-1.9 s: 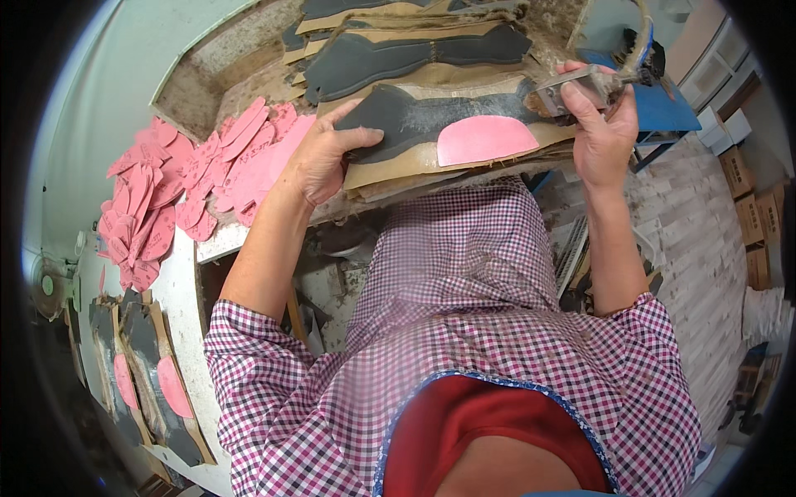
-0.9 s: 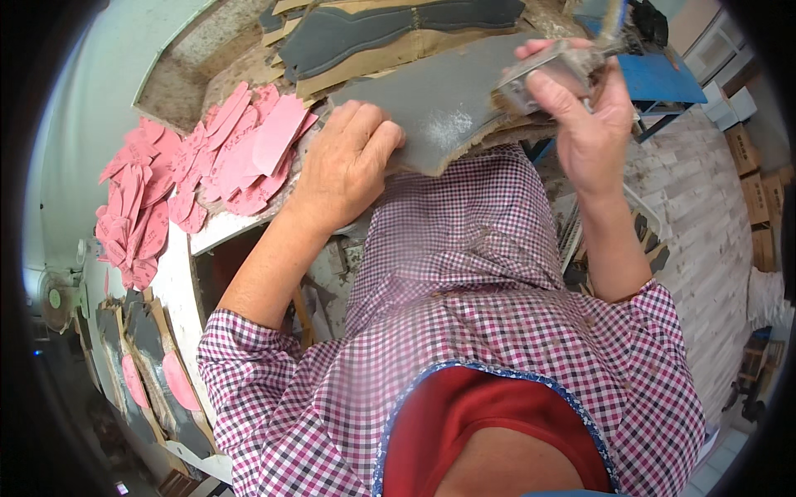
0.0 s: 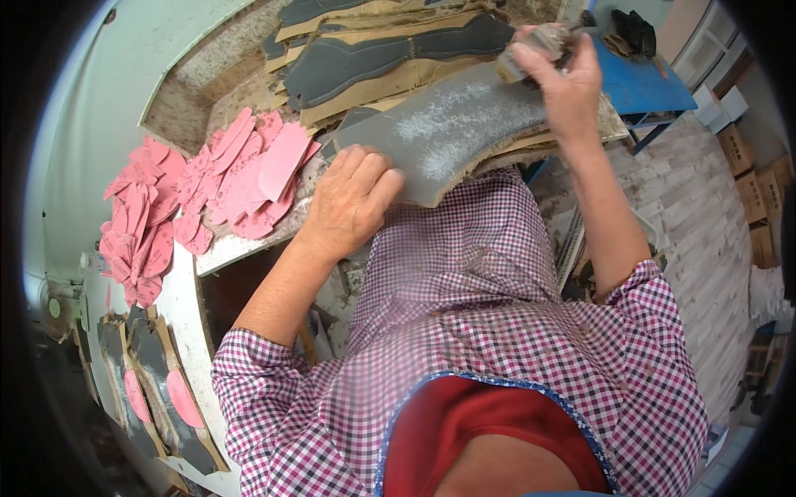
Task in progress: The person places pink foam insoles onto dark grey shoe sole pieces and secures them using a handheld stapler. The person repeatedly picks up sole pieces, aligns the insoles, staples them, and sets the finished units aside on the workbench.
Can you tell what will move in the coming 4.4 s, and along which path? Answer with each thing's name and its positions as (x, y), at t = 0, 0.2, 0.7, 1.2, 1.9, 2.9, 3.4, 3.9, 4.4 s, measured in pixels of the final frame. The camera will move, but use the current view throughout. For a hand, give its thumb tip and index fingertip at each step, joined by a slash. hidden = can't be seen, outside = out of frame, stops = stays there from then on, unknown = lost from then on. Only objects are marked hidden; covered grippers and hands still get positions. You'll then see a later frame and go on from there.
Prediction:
metal glue spray gun with hose: (537, 50) (580, 67) (522, 92) (566, 101) (564, 103) (526, 114) (613, 121) (606, 122) (573, 107)
grey and tan shoe piece with pink pad: (454, 124) (462, 123) (349, 104) (148, 368) (169, 380) stops
grey and tan shoe piece: (430, 136) (430, 136) (430, 136) (430, 136) (430, 136) (430, 136) (430, 136) (430, 136) (456, 126)
pink foam half-oval pad: hidden hidden hidden hidden hidden (263, 103) (484, 131) (488, 137) (478, 142)
left hand: (380, 188)/(390, 177) (371, 183)/(385, 156) (301, 145)/(297, 123) (172, 413)/(168, 407) (211, 213)/(197, 195) (241, 105)/(245, 96) (476, 122)/(463, 117) (477, 132)/(460, 117) (368, 131)/(345, 112)
right hand: (520, 51)/(538, 33) (575, 60)/(592, 46) (547, 83)/(534, 64) (585, 85)/(565, 74) (586, 91)/(567, 79) (506, 119)/(536, 87) (622, 116)/(635, 99) (617, 114)/(624, 98) (562, 107)/(586, 84)

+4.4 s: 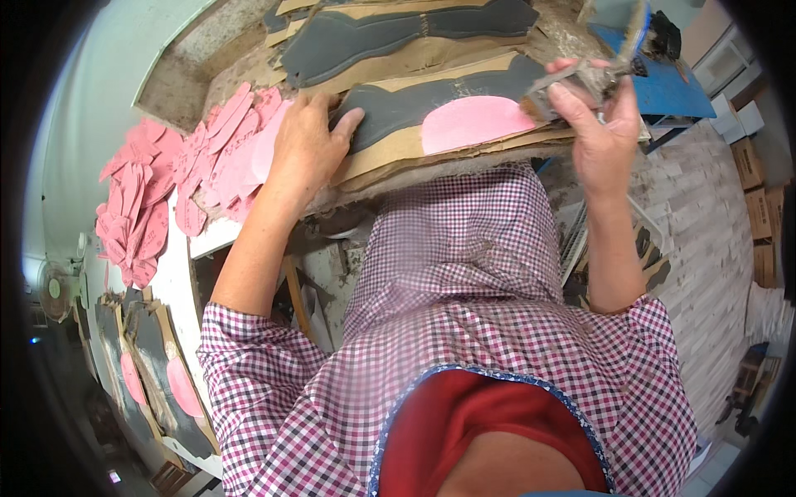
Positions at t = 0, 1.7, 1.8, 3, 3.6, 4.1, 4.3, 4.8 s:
metal glue spray gun with hose: (572, 89) (478, 30) (492, 32) (630, 75) (544, 114) (630, 103) (569, 80) (604, 65)
grey and tan shoe piece: (448, 109) (423, 118) (422, 118) (456, 71) (471, 128) (488, 127) (485, 129) (489, 121)
pink foam half-oval pad: (478, 123) (478, 123) (478, 123) (491, 92) hidden hidden hidden hidden
left hand: (355, 116)/(331, 97) (366, 128)/(359, 113) (367, 127)/(360, 111) (362, 70)/(354, 34) (389, 161)/(412, 149) (392, 169)/(409, 159) (387, 174)/(406, 162) (390, 179)/(407, 159)
right hand: (560, 89)/(586, 66) (453, 37)/(481, 5) (474, 34)/(502, 7) (648, 73)/(657, 51) (550, 116)/(574, 77) (617, 94)/(636, 83) (554, 80)/(577, 58) (594, 57)/(612, 45)

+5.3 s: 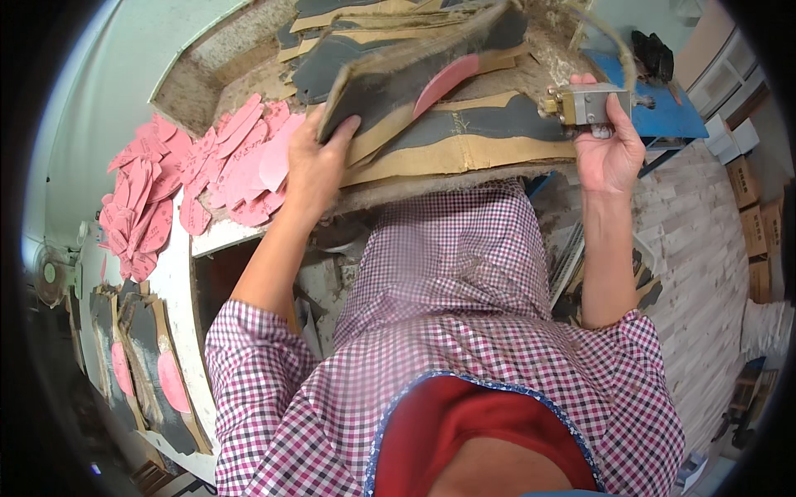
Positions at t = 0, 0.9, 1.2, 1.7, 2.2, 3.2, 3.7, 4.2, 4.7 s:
metal glue spray gun with hose: (590, 104) (581, 104) (565, 107) (553, 119) (473, 114) (502, 125) (582, 139) (603, 147) (595, 152)
grey and tan shoe piece: (417, 77) (128, 348) (113, 368) (109, 324) stops
pink foam half-oval pad: (445, 82) (138, 344) (119, 365) (118, 332) stops
left hand: (352, 121)/(346, 105) (148, 404)/(145, 400) (132, 384)/(131, 393) (377, 166)/(394, 143) (417, 129)/(424, 95) (415, 132)/(427, 101) (423, 127)/(434, 101) (522, 160)/(526, 135) (520, 169)/(530, 145)
right hand: (615, 97)/(601, 80) (595, 90)/(578, 83) (604, 103)/(587, 92) (556, 128)/(566, 88) (455, 140)/(453, 89) (486, 146)/(495, 99) (588, 131)/(577, 101) (644, 138)/(604, 109) (629, 137)/(591, 113)

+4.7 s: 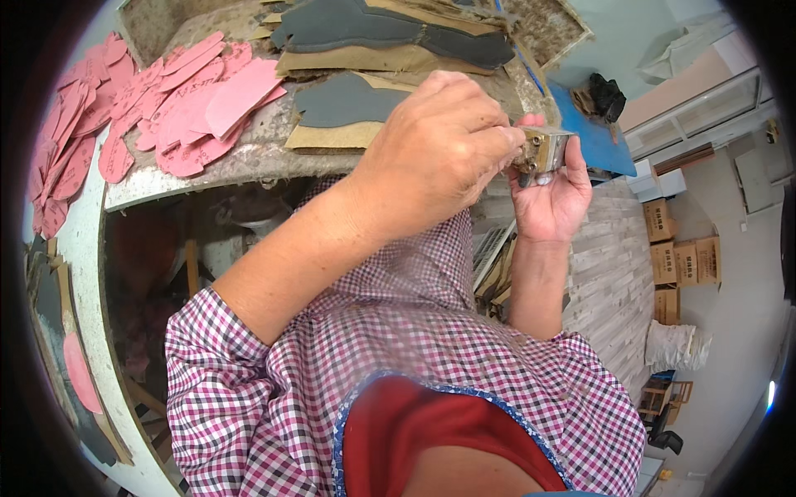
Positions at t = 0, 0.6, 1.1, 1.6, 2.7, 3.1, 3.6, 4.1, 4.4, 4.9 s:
metal glue spray gun with hose: (542, 152) (534, 153) (528, 158) (523, 159) (548, 171) (550, 164) (525, 134) (526, 129) (476, 117) (544, 106)
grey and tan shoe piece: (361, 109) (361, 109) (361, 109) (361, 109) (361, 109) (361, 109) (361, 109) (361, 109) (361, 109) (424, 120)
left hand: (497, 155)/(515, 136) (485, 166)/(492, 157) (471, 147)/(472, 137) (473, 162)/(474, 152) (459, 176)/(460, 178) (472, 165)/(479, 164) (339, 169)/(343, 167) (244, 218)/(227, 243) (264, 195)/(265, 159) (331, 107)/(302, 83)
right hand: (575, 144)/(545, 120) (565, 146)/(538, 126) (569, 149)/(539, 129) (564, 150)/(539, 134) (582, 173)/(569, 139) (589, 163)/(564, 134) (527, 133)/(555, 111) (511, 121)/(540, 105) (462, 116)/(493, 93) (540, 100)/(562, 87)

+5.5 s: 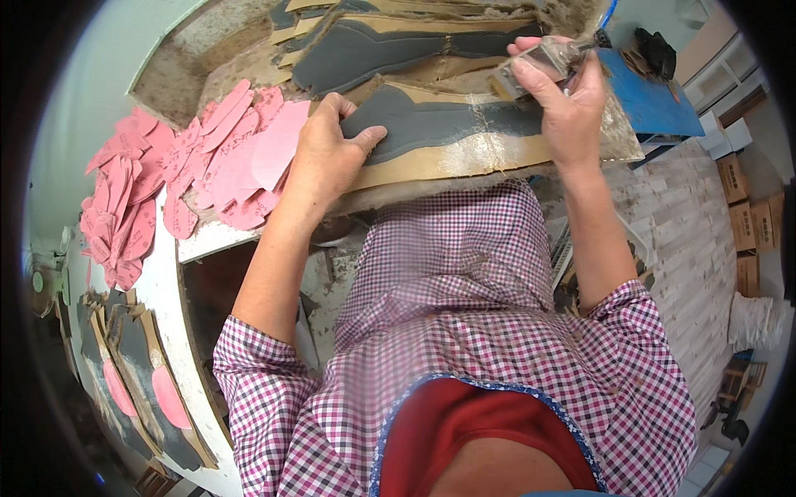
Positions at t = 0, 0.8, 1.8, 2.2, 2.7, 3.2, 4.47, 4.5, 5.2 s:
metal glue spray gun with hose: (537, 68) (565, 77) (626, 134) (632, 149) (600, 106) (578, 98) stops
grey and tan shoe piece: (460, 130) (465, 132) (458, 27) (466, 32) (459, 104) stops
pink foam half-oval pad: (277, 144) (277, 144) (277, 144) (277, 144) (277, 144) (274, 132) (453, 104) (465, 108) (483, 116)
left hand: (381, 131)/(355, 123) (385, 129)/(379, 112) (349, 26)/(342, 11) (377, 16)/outside (332, 130)/(319, 110) (277, 155)/(248, 145) (420, 93)/(411, 82) (438, 94)/(428, 83) (460, 103)/(448, 94)
right hand: (521, 64)/(543, 41) (548, 73)/(573, 55) (638, 128)/(646, 112) (649, 147)/(656, 128) (621, 98)/(605, 79) (598, 86)/(583, 77) (599, 94)/(586, 83) stops

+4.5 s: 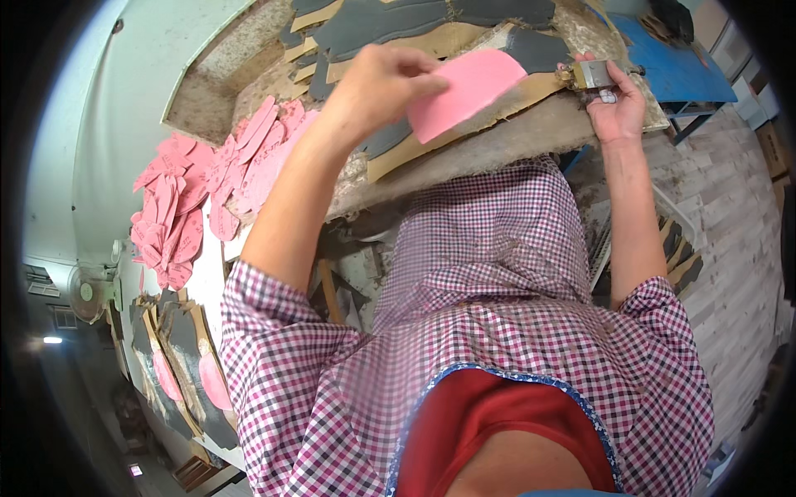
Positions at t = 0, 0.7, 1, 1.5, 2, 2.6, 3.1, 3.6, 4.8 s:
metal glue spray gun with hose: (592, 76) (592, 75) (589, 74) (586, 76) (603, 77) (577, 60) (533, 67) (625, 69) (648, 91)
grey and tan shoe piece: (473, 106) (473, 106) (473, 106) (473, 106) (473, 106) (473, 106) (451, 102) (466, 79) (504, 109)
pink foam half-oval pad: (466, 93) (491, 101) (495, 99) (508, 92) (489, 103) (489, 103) (489, 103) (501, 95) hidden
pink foam pad with printed markings: hidden hidden hidden hidden (366, 108) (370, 144) (371, 153) (366, 154) (432, 194)
left hand: (441, 84)/(433, 76) (471, 92)/(459, 85) (469, 88)/(458, 79) (499, 107)/(476, 97) (353, 90)/(365, 98) (385, 112)/(387, 113) (398, 119)/(382, 91) (388, 101)/(391, 67) (416, 157)/(442, 137)
right hand: (610, 64)/(596, 56) (611, 63)/(596, 55) (611, 63)/(596, 52) (604, 64)/(590, 56) (620, 65)/(607, 54) (560, 55)/(579, 36) (517, 66)/(540, 40) (632, 59)/(646, 40) (629, 78)/(645, 69)

